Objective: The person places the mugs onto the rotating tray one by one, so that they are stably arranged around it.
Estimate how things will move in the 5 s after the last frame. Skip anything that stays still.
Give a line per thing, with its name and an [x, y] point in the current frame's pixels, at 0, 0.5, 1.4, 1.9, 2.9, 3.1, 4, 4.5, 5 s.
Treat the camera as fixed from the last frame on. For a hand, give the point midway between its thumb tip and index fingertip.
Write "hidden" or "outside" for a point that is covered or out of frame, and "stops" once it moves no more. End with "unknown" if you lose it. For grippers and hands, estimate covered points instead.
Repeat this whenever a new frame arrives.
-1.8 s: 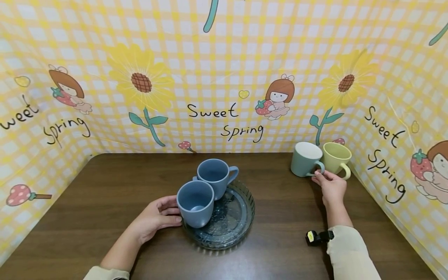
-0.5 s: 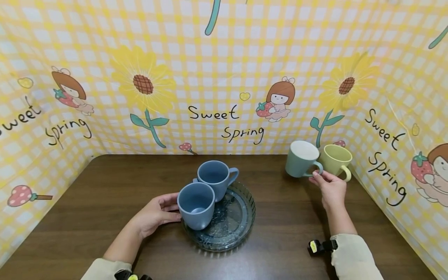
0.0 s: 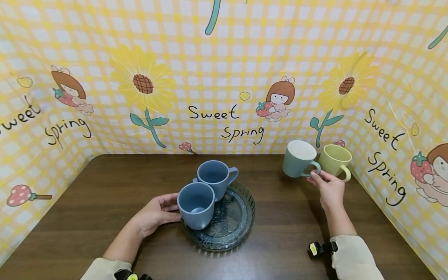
teal mug with white interior: [300, 159] [298, 159] [293, 162] [288, 165] [277, 172] [274, 175] [262, 177] [255, 176] [250, 175]
right hand: [303, 171] [302, 171] [297, 174] [293, 177] [285, 185] [283, 187] [271, 189] [265, 186] [260, 184]

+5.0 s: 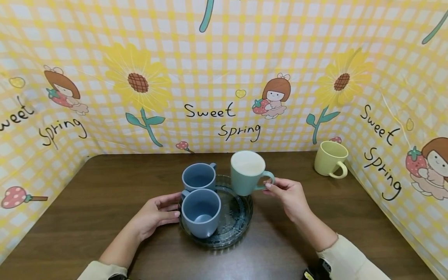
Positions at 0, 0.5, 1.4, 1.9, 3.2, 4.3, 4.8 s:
teal mug with white interior: [247, 173] [239, 174] [230, 178] [229, 178] stops
right hand: [257, 182] [251, 181] [241, 185] [239, 187] [239, 191] [242, 186] [243, 179]

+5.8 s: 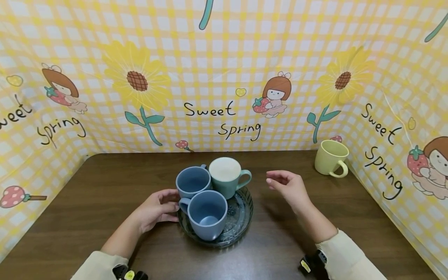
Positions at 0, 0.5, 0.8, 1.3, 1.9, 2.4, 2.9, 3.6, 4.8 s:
left hand: [174, 197] [174, 200] [174, 200] [174, 204] [174, 204] [174, 205] [174, 205] [174, 206] [172, 208]
right hand: [259, 177] [265, 175] [269, 175] [279, 174] [288, 174] [296, 174] [305, 171] [318, 169] [331, 168]

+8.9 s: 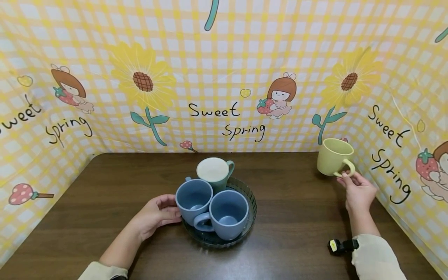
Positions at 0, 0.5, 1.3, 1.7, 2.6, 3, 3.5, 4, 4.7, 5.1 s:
yellow-green mug: [335, 157] [329, 156] [313, 158] [307, 161] [297, 162] [293, 163] [289, 164] [285, 165] [275, 168] [267, 170]
right hand: [333, 170] [329, 169] [319, 172] [315, 175] [305, 177] [301, 178] [298, 178] [294, 180] [285, 182] [278, 185]

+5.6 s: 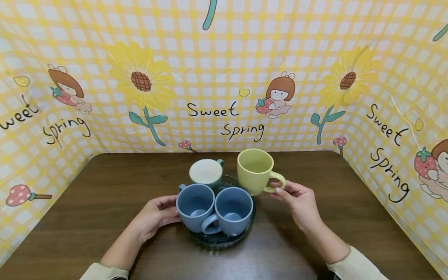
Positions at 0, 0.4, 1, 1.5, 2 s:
yellow-green mug: [255, 171] [246, 173] [239, 175] stops
right hand: [266, 186] [257, 187] [250, 190] [247, 193] [247, 198]

